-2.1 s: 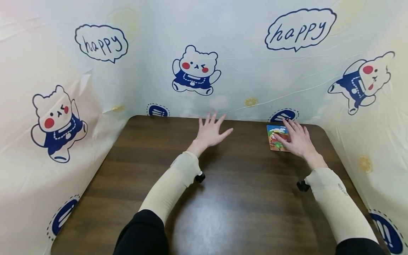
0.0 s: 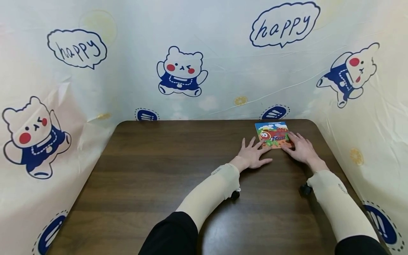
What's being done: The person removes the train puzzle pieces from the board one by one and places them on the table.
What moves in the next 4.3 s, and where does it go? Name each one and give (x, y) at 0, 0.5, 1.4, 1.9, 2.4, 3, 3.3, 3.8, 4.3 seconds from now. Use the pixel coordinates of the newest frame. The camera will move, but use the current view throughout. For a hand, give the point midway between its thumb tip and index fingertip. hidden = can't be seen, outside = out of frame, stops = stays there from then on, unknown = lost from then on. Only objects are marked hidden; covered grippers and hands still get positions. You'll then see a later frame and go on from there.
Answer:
colorful train puzzle board: (273, 135) (267, 138) (252, 142) (244, 144) (236, 144) (226, 144) (222, 146) (216, 147) (212, 148)
red, white and blue corner puzzle piece: (281, 130) (275, 131) (260, 135) (253, 137) (244, 138) (236, 138) (231, 139) (226, 140) (221, 140)
blue sky and cloud puzzle piece: (272, 128) (266, 130) (252, 134) (244, 136) (235, 136) (226, 137) (222, 137) (216, 139) (212, 139)
right hand: (280, 139) (273, 143) (260, 149) (253, 151) (243, 153) (234, 153) (229, 153) (224, 155) (220, 155)

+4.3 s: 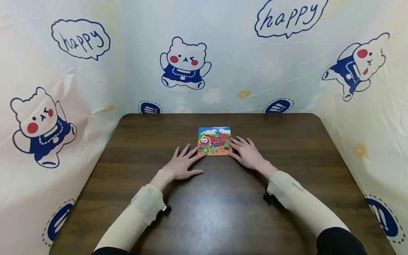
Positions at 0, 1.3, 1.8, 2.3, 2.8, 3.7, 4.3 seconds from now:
left hand: (198, 163) (197, 144) (196, 144) (196, 144) (199, 145) stops
right hand: (223, 148) (218, 143) (214, 139) (213, 136) stops

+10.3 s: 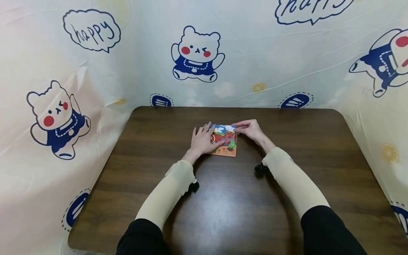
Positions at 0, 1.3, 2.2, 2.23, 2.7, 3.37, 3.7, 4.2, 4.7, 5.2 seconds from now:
red, white and blue corner puzzle piece: (229, 131) (230, 131) (239, 134) (240, 134) (258, 134) (267, 133) (269, 132) (269, 132) (269, 133) (267, 135)
right hand: (228, 127) (228, 127) (237, 130) (238, 130) (256, 129) (266, 129) (267, 128) (265, 129) (265, 130) (258, 127)

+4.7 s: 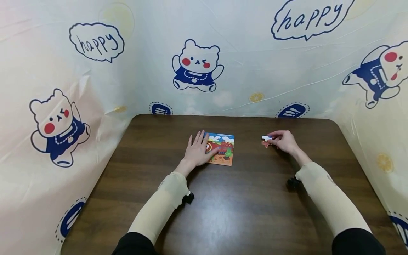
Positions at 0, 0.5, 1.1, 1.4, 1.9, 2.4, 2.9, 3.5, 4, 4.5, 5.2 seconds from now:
right hand: (263, 139) (256, 135) (227, 135) (221, 137) (218, 138) (218, 138) (217, 137) (215, 136) (215, 135) (221, 136) (217, 138)

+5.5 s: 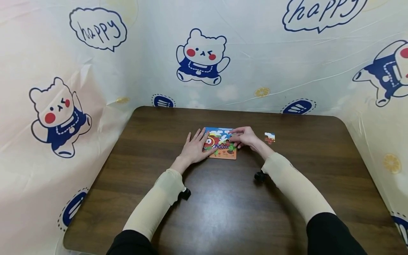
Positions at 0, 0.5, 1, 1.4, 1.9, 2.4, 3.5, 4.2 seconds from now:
colorful train puzzle board: (221, 143) (221, 143) (221, 143) (221, 143) (217, 143) (213, 143) stops
blue sky and cloud puzzle piece: (226, 137) (238, 134) (251, 135) (253, 135) (253, 137) (252, 136) hidden (252, 137)
right hand: (224, 135) (237, 133) (249, 135) (252, 136) (252, 137) (251, 139) (223, 130) (211, 130)

